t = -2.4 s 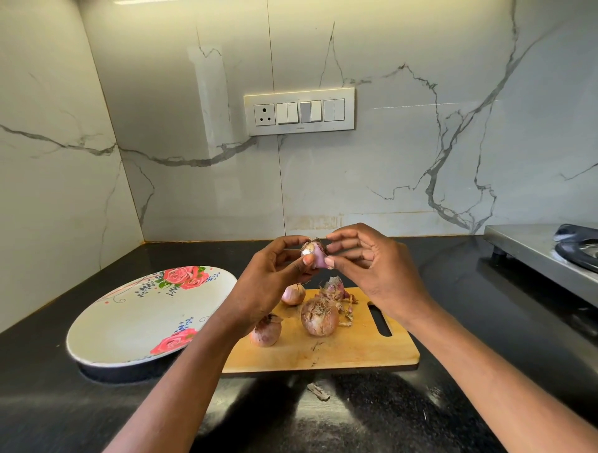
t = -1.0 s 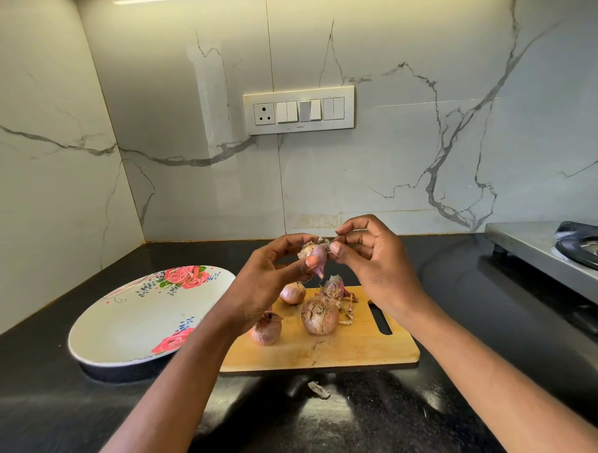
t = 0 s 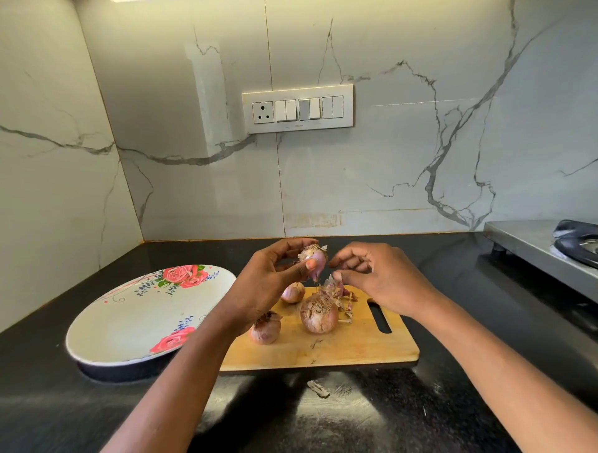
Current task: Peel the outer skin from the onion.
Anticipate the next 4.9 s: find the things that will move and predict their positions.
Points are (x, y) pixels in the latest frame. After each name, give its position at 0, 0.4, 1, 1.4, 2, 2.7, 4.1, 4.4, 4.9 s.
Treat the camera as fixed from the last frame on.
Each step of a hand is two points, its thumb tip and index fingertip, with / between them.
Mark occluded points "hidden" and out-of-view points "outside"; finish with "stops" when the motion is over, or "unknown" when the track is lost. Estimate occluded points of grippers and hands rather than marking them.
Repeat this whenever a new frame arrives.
left hand: (315, 260)/(317, 241) (316, 263)/(314, 245) (319, 271)/(312, 244) (324, 278)/(312, 248) (322, 270)/(311, 242) (317, 266)/(312, 240) stops
right hand: (334, 273)/(329, 265) (329, 261)/(323, 248) (336, 278)/(335, 281) (323, 265)/(319, 249) (330, 256)/(323, 238) (329, 255)/(326, 249) (334, 248)/(323, 241) (340, 247)/(338, 238) (332, 249)/(327, 250)

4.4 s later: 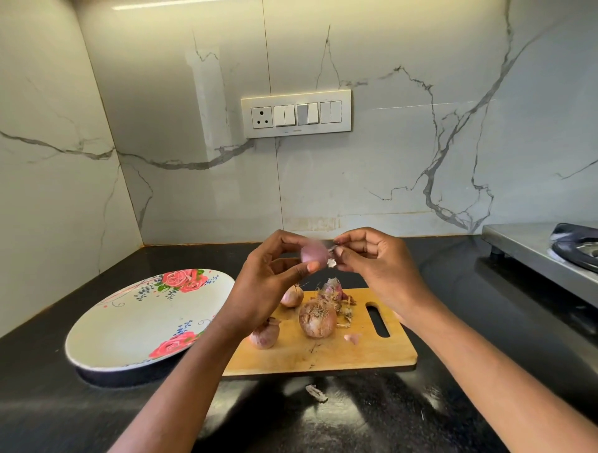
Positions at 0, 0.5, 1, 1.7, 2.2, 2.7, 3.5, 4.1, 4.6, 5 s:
small pink onion: (314, 255) (310, 256) (313, 266) (313, 259) (311, 261) (293, 250) (309, 259) stops
left hand: (314, 265)/(311, 246) (314, 266)/(304, 246) (322, 280)/(315, 257) (316, 265)/(315, 245) (312, 258)/(311, 245) (289, 242)/(293, 235) (304, 257)/(305, 249) stops
right hand: (338, 251)/(336, 243) (330, 254)/(325, 255) (324, 261)/(322, 257) (331, 250)/(325, 243) (330, 252)/(332, 242) (328, 288)/(328, 280) (325, 259)/(320, 250) (322, 262)/(320, 252) (321, 264)/(322, 254) (328, 257)/(322, 253)

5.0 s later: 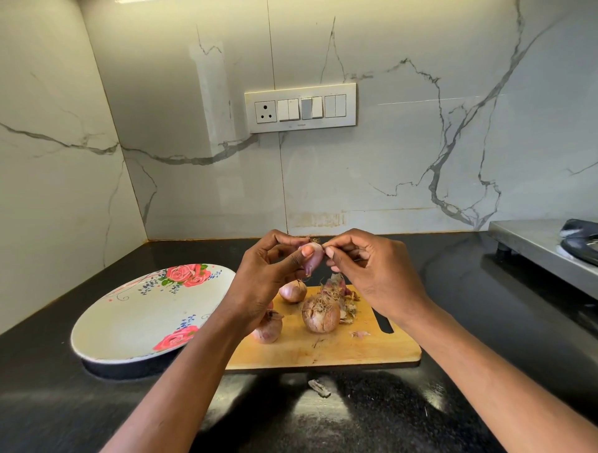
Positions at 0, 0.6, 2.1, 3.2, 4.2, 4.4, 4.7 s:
right hand: (332, 252)/(326, 248) (328, 248)/(328, 246) (327, 252)/(325, 243) (323, 251)/(331, 229) (322, 249)/(322, 233) (319, 249)/(317, 231) (323, 251)/(321, 240)

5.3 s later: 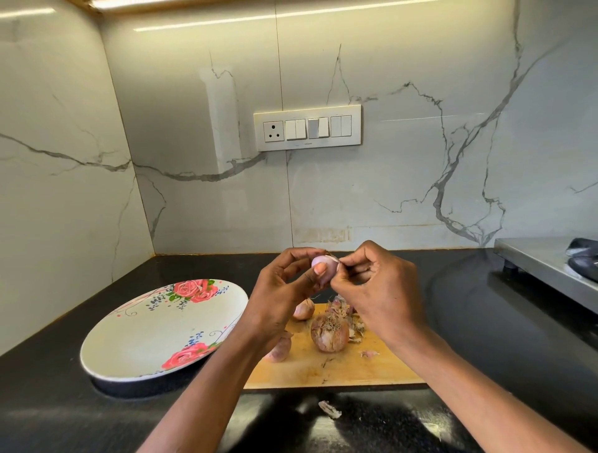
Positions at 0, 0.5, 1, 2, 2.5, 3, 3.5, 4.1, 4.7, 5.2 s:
small pink onion: (324, 268) (320, 267) (319, 269) (323, 271) (315, 259) (320, 265) (323, 270) (306, 262) (320, 279) (323, 279)
left hand: (323, 269)/(322, 256) (320, 268)/(322, 252) (313, 266)/(314, 256) (320, 270)/(318, 263) (305, 260)/(313, 246) (315, 265)/(312, 256) (317, 270)/(320, 264) (312, 269)/(304, 256) (328, 295)/(317, 266) (331, 292)/(319, 269)
right hand: (334, 268)/(343, 265) (337, 259)/(341, 252) (340, 290)/(332, 283) (334, 275)/(332, 261) (351, 258)/(345, 249) (331, 284)/(330, 254) (344, 270)/(338, 259) (351, 267)/(340, 251) (332, 282)/(328, 267) (338, 277)/(338, 272)

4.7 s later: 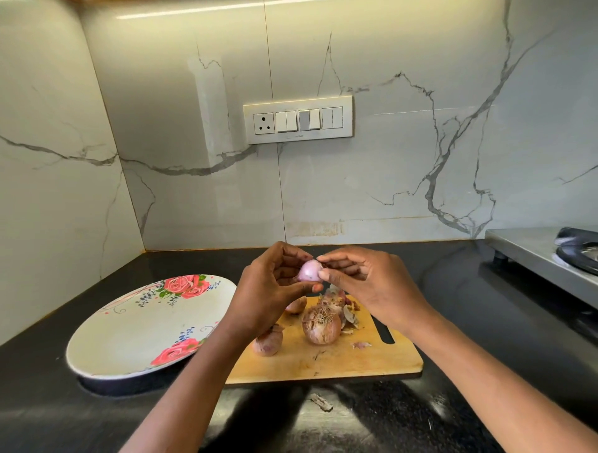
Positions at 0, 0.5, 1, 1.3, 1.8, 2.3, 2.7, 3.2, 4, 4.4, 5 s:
small pink onion: (311, 272) (314, 272) (312, 269) (316, 267) (307, 258) (314, 269) (311, 259) (310, 260) (310, 261) (314, 270) (313, 274)
left hand: (319, 288)/(308, 260) (322, 285)/(310, 262) (321, 280)/(309, 258) (323, 278)/(310, 260) (312, 265)/(304, 250) (322, 278)/(310, 257) (311, 265)/(309, 251) (304, 259)/(310, 250) (304, 261)/(311, 254) (314, 269)/(315, 259) (322, 283)/(316, 268)
right hand: (323, 275)/(319, 260) (330, 270)/(330, 265) (328, 266)/(324, 256) (332, 254)/(330, 255) (337, 275)/(330, 276) (332, 268)/(337, 257) (335, 260)/(334, 253) (326, 273)/(328, 247) (336, 261)/(334, 254) (326, 276)/(328, 255) (328, 273)/(331, 255)

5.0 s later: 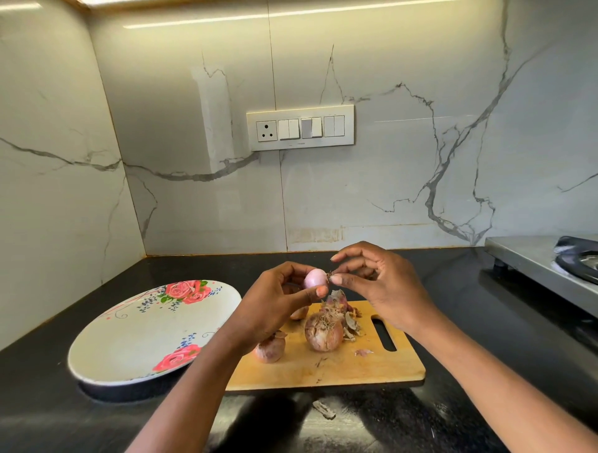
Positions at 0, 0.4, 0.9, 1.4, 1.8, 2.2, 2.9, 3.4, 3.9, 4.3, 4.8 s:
small pink onion: (316, 280) (315, 275) (318, 278) (318, 278) (315, 275) (317, 277) (315, 278) (315, 274) (311, 264) (317, 271) (317, 268)
left hand: (325, 290)/(319, 274) (321, 281)/(318, 269) (325, 285)/(320, 271) (319, 276)/(317, 269) (317, 274)/(314, 269) (319, 276)/(316, 270) (316, 272)/(320, 269) (325, 285)/(317, 268) (305, 263)/(315, 257) (310, 264)/(322, 261) (323, 273)/(321, 257)
right hand: (331, 280)/(333, 261) (351, 257)/(352, 248) (332, 274)/(334, 258) (341, 263)/(339, 252) (326, 283)/(332, 257) (332, 280)/(334, 262) (326, 286)/(322, 267) (333, 281)/(332, 272) (347, 265)/(337, 258) (332, 273)/(331, 265) (345, 251)/(340, 258)

